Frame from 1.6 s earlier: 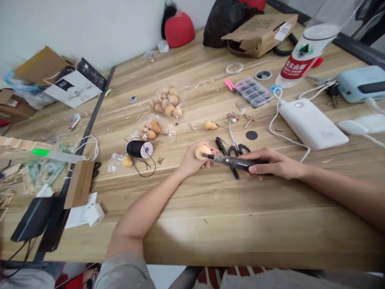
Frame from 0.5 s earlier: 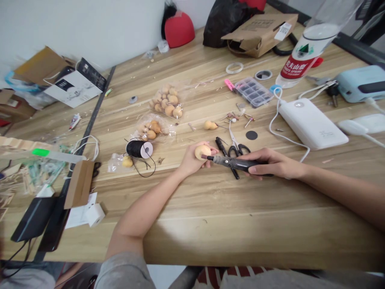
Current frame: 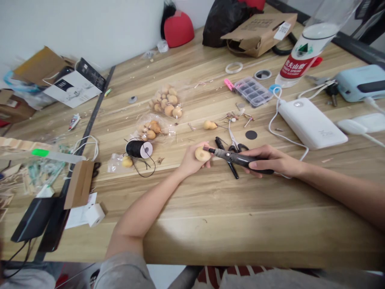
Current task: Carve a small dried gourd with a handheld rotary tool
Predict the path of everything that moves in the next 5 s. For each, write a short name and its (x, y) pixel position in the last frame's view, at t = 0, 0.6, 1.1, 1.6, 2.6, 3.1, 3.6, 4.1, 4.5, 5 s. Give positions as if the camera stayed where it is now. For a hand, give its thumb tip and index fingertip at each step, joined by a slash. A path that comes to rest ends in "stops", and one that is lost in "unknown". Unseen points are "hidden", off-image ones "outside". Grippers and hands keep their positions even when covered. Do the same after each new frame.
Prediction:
right hand: (247, 168)/(237, 169) (247, 170)/(230, 164) (246, 171)/(230, 165) (246, 170)/(230, 165) (247, 166)/(239, 169) (247, 169)/(231, 164) (247, 169)/(231, 165) (247, 167)/(232, 166) (246, 169)/(231, 165) (247, 171)/(232, 169)

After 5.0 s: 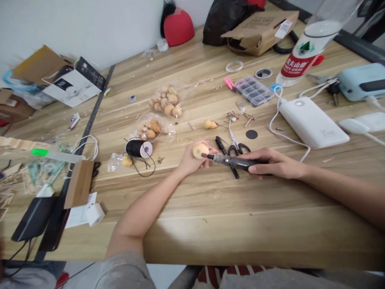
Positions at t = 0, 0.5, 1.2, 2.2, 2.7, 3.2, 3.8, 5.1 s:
black handheld rotary tool: (239, 163) (238, 164) (239, 162) (239, 161) (240, 160) (239, 161) (238, 165) (242, 150)
right hand: (247, 171)/(232, 168) (247, 172)/(230, 165) (247, 170)/(231, 166) (247, 168)/(233, 167) (247, 167)/(232, 166) (246, 169)/(232, 168) (246, 172)/(231, 169) (249, 156)/(245, 163)

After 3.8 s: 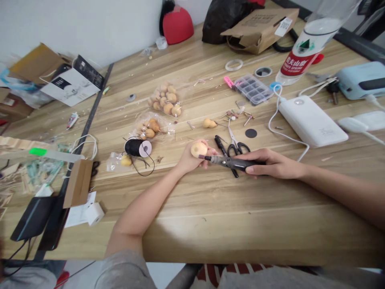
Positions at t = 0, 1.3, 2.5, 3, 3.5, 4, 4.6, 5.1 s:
black handheld rotary tool: (237, 164) (241, 149) (240, 150) (240, 150) (240, 152) (237, 159) stops
left hand: (217, 151)/(206, 150) (218, 153)/(204, 144) (217, 153)/(211, 142) (217, 147)/(210, 142) (204, 136)/(211, 146) (200, 134)/(207, 147) stops
right hand: (245, 171)/(230, 168) (247, 155)/(244, 162) (248, 155)/(242, 161) (247, 156)/(241, 161) (247, 157)/(241, 161) (244, 167)/(232, 165) (242, 168)/(229, 163) (242, 171)/(227, 164)

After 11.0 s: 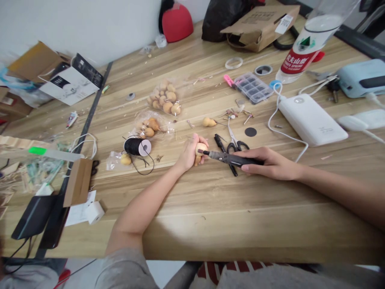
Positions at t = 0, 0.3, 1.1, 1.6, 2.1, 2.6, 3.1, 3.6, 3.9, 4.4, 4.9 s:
right hand: (241, 170)/(226, 158) (240, 168)/(226, 157) (241, 167)/(226, 156) (241, 169)/(225, 157) (241, 167)/(226, 156) (241, 169)/(226, 157) (240, 167)/(226, 155) (241, 167)/(226, 156) (241, 168)/(226, 156) (241, 169)/(226, 159) (243, 162)/(229, 157)

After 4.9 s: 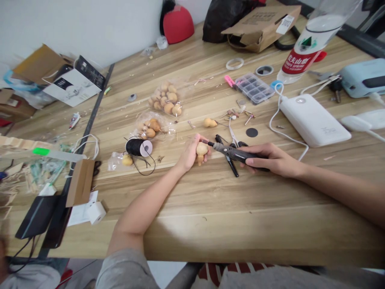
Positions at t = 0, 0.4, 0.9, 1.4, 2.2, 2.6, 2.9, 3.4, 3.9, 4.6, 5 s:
black handheld rotary tool: (238, 155) (238, 154) (238, 155) (238, 155) (235, 163) stops
left hand: (199, 130)/(206, 143) (197, 128)/(204, 141) (200, 133)/(203, 141) (202, 132)/(203, 141) (200, 135)/(201, 136) (204, 137)/(205, 139) (205, 133)/(207, 140) (207, 142)/(206, 140) (207, 137)/(207, 140) stops
right hand: (244, 163)/(230, 158) (244, 162)/(231, 160) (243, 163)/(230, 158) (243, 163)/(229, 158) (242, 173)/(225, 160) (241, 174)/(225, 161) (241, 174)/(226, 161) stops

